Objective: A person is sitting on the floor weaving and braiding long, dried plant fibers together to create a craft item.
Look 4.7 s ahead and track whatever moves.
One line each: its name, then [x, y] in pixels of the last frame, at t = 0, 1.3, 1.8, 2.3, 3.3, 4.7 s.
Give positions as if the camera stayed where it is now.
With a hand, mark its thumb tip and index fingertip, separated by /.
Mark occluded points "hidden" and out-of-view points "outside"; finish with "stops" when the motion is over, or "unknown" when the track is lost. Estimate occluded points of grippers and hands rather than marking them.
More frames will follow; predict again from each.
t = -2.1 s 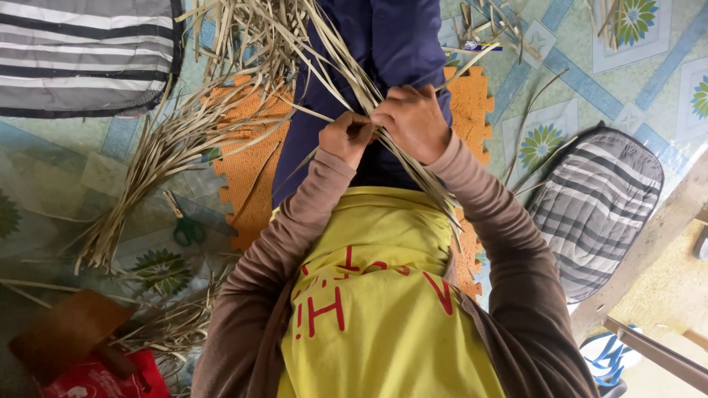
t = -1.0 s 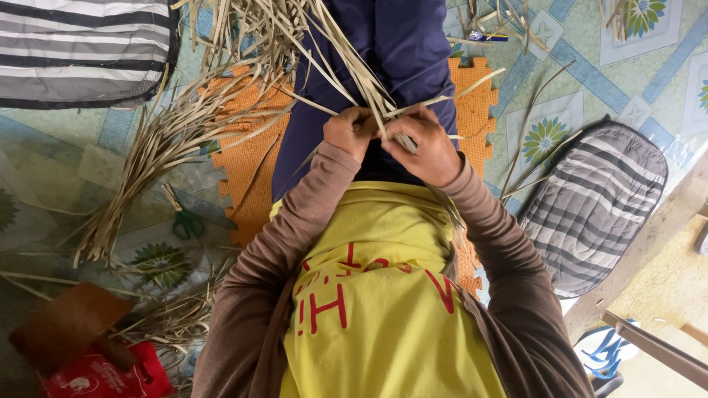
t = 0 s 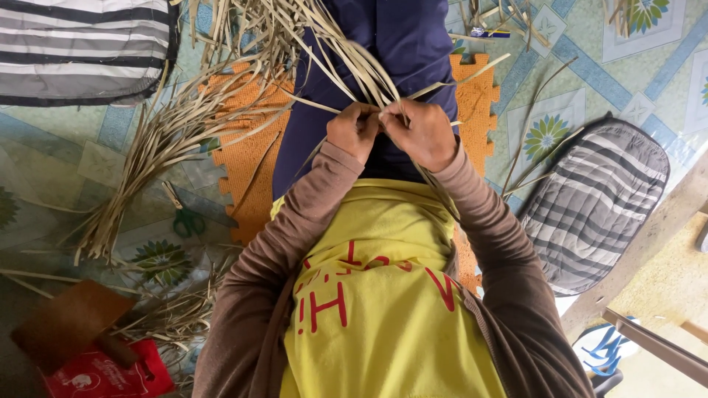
left hand: [377, 117]/[374, 115] [377, 116]/[375, 113] [374, 109]/[375, 113] [382, 106]/[375, 116] stops
right hand: [388, 120]/[387, 117] [382, 94]/[384, 92] [397, 114]/[400, 115] [394, 113]/[406, 124] [390, 104]/[391, 98] [403, 112]/[404, 105]

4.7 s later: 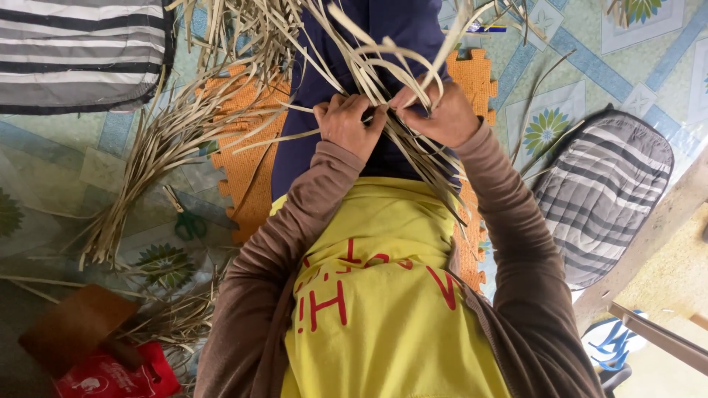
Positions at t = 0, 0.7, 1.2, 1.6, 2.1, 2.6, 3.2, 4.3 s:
partly woven bundle of dried fiber strips: [383, 106] [387, 108] [405, 109] [402, 111] [398, 108] [389, 111] [385, 121] [395, 121]
left hand: [382, 105]/[369, 113] [382, 99]/[373, 117] [403, 104]/[391, 115] [398, 106]/[391, 112] [398, 106]/[387, 107] [381, 96]/[389, 106] [298, 33]/[303, 45] [393, 75]/[369, 91]
right hand: [401, 112]/[401, 104] [397, 140]/[392, 134] [434, 115]/[434, 112] [411, 111]/[409, 108] [408, 110]/[408, 113] [406, 111]/[405, 113] [406, 119]/[403, 114] [394, 128]/[409, 127]

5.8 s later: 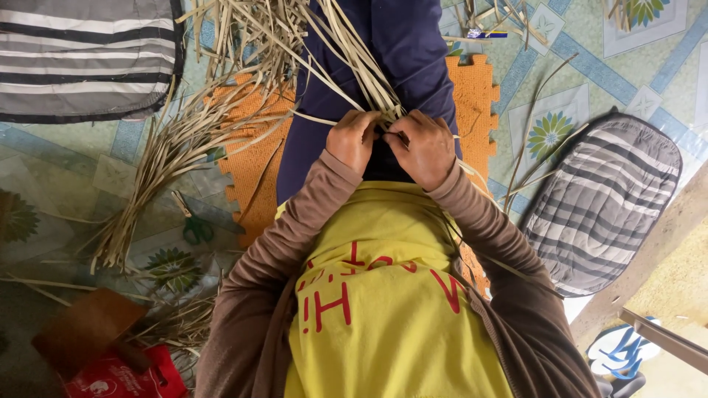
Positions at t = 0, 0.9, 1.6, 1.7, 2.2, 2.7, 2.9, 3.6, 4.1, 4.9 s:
partly woven bundle of dried fiber strips: [387, 115] [380, 115] [391, 115] [392, 115] [391, 116] [397, 115] [397, 113] [398, 112] [395, 106] [383, 133]
left hand: [373, 118]/[380, 113] [375, 115]/[371, 123] [377, 112]/[376, 112] [376, 111]/[372, 112] [375, 126]/[376, 123] [386, 116]/[383, 113] [389, 115]/[382, 114] [388, 110]/[387, 109] [382, 123]/[382, 124] outside/[324, 17]
right hand: [389, 135]/[394, 130] [395, 118]/[391, 111] [375, 140]/[376, 143] [377, 143]/[377, 147] [386, 135]/[388, 142] [402, 147]/[402, 152] [443, 168]/[443, 172] [392, 130]/[412, 108] [399, 114]/[409, 88] [404, 152]/[404, 139]

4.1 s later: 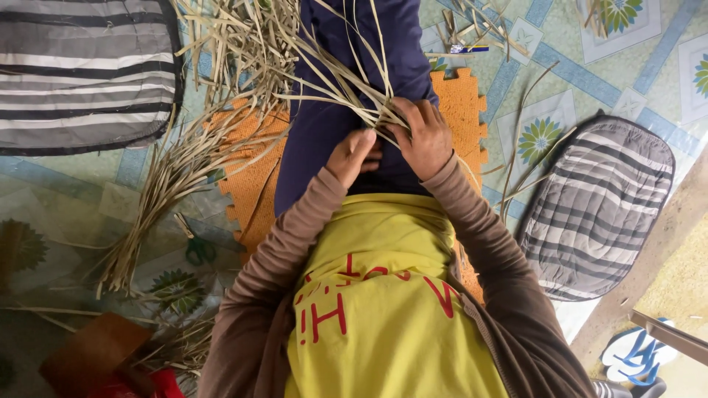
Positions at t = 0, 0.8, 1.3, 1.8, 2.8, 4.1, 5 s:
partly woven bundle of dried fiber strips: [382, 115] [373, 141] [375, 123] [377, 125] [376, 123] [379, 124] [373, 127]
left hand: [372, 132]/[373, 133] [301, 11]/[311, 37] [351, 108]/[338, 98] [378, 121]/[366, 127] [379, 124]/[374, 127] [382, 125]/[374, 129] [378, 115]/[375, 123]
right hand: [387, 122]/[394, 97] [395, 159]/[394, 146] [407, 153]/[407, 137] [429, 198]/[422, 176] [382, 111]/[383, 109] [390, 110]/[395, 107] [393, 131]/[394, 128]

